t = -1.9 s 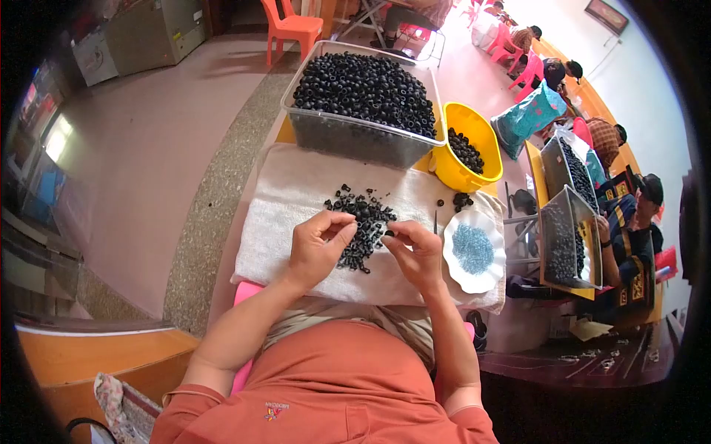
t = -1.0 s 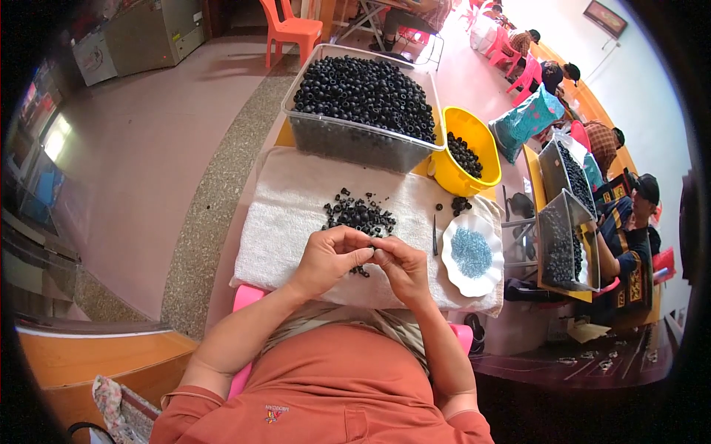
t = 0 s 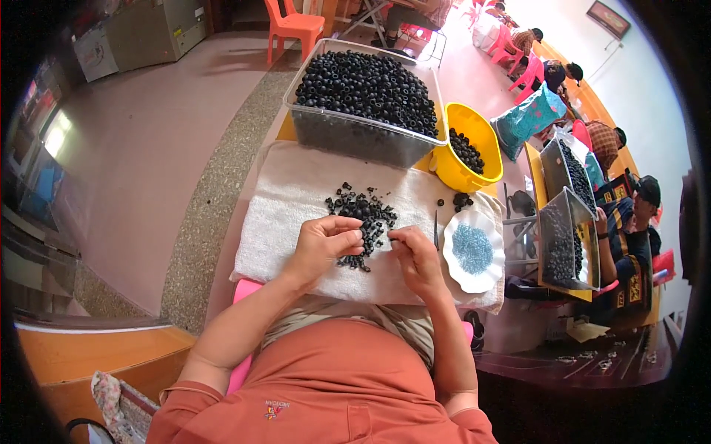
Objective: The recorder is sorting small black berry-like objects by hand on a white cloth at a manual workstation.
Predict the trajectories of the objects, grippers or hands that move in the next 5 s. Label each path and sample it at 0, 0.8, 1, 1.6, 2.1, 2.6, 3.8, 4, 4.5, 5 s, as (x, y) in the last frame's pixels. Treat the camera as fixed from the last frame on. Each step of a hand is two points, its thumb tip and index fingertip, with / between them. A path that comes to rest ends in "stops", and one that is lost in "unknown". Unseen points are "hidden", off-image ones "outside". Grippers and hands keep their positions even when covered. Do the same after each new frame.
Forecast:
right hand: (396, 245)/(393, 236) (395, 244)/(392, 238) (395, 243)/(391, 238) (397, 240)/(395, 235) (393, 244)/(392, 233) (409, 236)/(404, 224) (406, 228)/(405, 223) (407, 228)/(405, 223) (407, 229)/(408, 223) (399, 229)/(400, 220)

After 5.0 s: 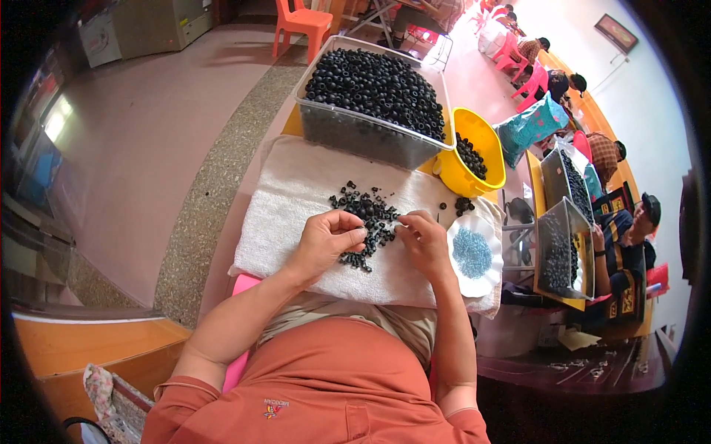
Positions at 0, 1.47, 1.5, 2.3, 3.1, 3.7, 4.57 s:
right hand: (402, 230)/(402, 221) (389, 235)/(388, 226) (389, 235)/(388, 226) (387, 235)/(385, 225) (392, 230)/(387, 221) (416, 251)/(417, 241) (451, 291)/(467, 276)

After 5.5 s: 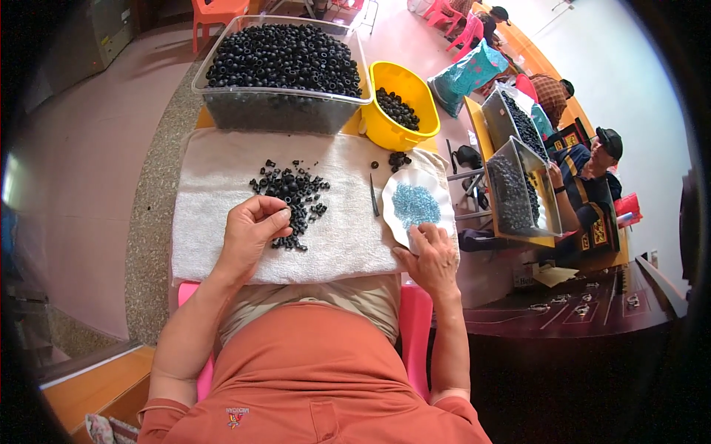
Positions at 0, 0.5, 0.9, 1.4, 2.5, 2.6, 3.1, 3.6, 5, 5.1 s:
right hand: (400, 250)/(414, 231) (404, 248)/(413, 235) (408, 249)/(414, 242) (426, 235)/(426, 230) (417, 230)/(415, 224) (417, 230)/(415, 224) (405, 242)/(414, 231) (415, 232)/(413, 226) (420, 227)/(419, 221) (421, 227)/(419, 222)

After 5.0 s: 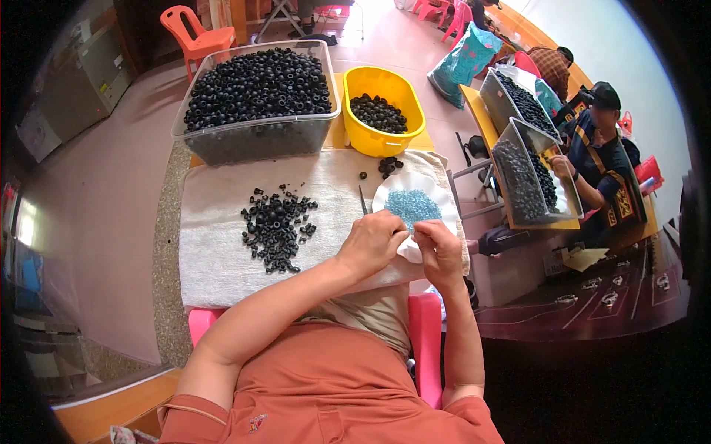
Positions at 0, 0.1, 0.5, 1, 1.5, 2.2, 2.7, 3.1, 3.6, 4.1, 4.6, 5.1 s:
small black round cap: hidden hidden hidden hidden hidden (392, 248) (385, 258) (380, 262) (362, 261) (324, 274) (311, 269) (308, 266)
tiny clear blue bead: hidden hidden (408, 226) (408, 229) (408, 233) (394, 243) hidden hidden hidden hidden hidden hidden
left hand: (406, 232)/(401, 231) (405, 232)/(400, 231) (403, 233)/(400, 230) (406, 238)/(403, 233) (401, 236)/(404, 236) (385, 248)/(391, 243) (381, 260)/(383, 254) (377, 264)/(377, 260) (358, 263)/(356, 258) (319, 276)/(322, 269) (306, 270)/(308, 262) (304, 268)/(306, 260)
right hand: (418, 233)/(416, 227) (419, 234)/(417, 228) (415, 232)/(411, 225) (398, 251)/(412, 242) (400, 255)/(412, 245) (400, 245)/(398, 248) (391, 255)/(388, 256) (386, 259)/(385, 258) (364, 274)/(364, 258) (349, 260)/(344, 249) (321, 245)/(315, 233) (319, 243)/(316, 236)

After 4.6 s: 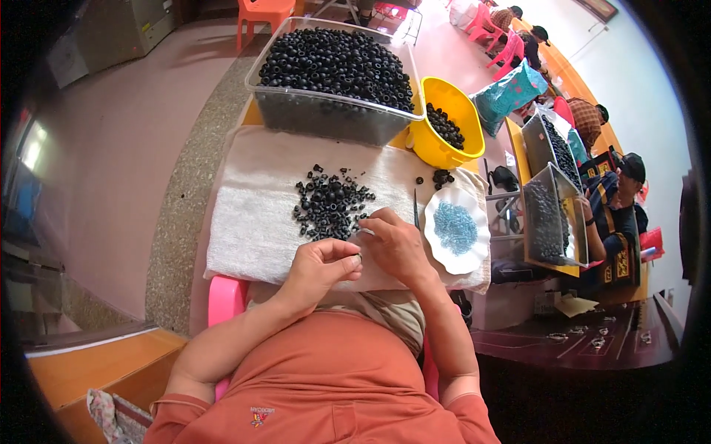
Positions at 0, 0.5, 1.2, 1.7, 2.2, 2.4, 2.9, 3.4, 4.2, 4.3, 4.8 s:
small black ring insert: hidden hidden (372, 237) (376, 237) (375, 238) (372, 238) (367, 245) (368, 249) (366, 259) stops
right hand: (368, 237)/(365, 224) (366, 234)/(366, 227) (375, 240)/(372, 236) (380, 235)/(372, 231) (380, 237)/(372, 234) (379, 238)/(371, 238) (372, 248)/(369, 241) (370, 254)/(372, 249) (369, 262)/(370, 260) (369, 263)/(368, 260) (368, 262)/(365, 256)

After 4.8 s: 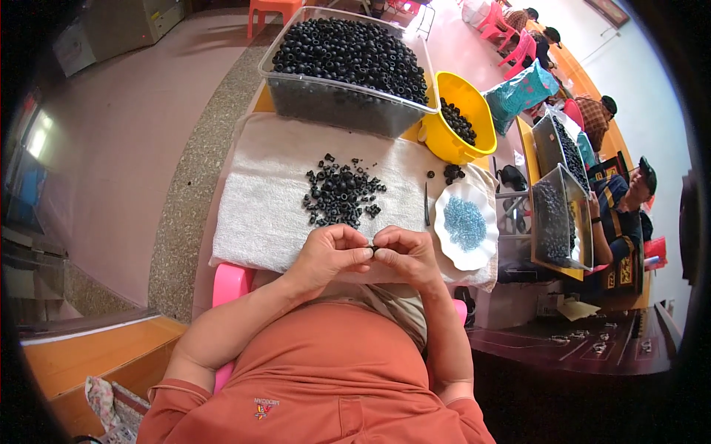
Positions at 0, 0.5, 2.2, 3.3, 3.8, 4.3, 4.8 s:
small black round cap: (373, 249) (373, 247) (370, 238) (496, 150) hidden hidden hidden
left hand: (368, 252)/(367, 245) (368, 250)/(366, 243) (365, 241)/(365, 235) (367, 245)/(367, 242) (369, 247)/(370, 242) (361, 237)/(361, 235) (349, 224)/(350, 224)
right hand: (378, 254)/(375, 247) (376, 254)/(373, 242) (368, 248)/(375, 231) (486, 155)/(499, 138) (416, 193)/(417, 180) (372, 216)/(370, 203) (345, 208)/(350, 194)

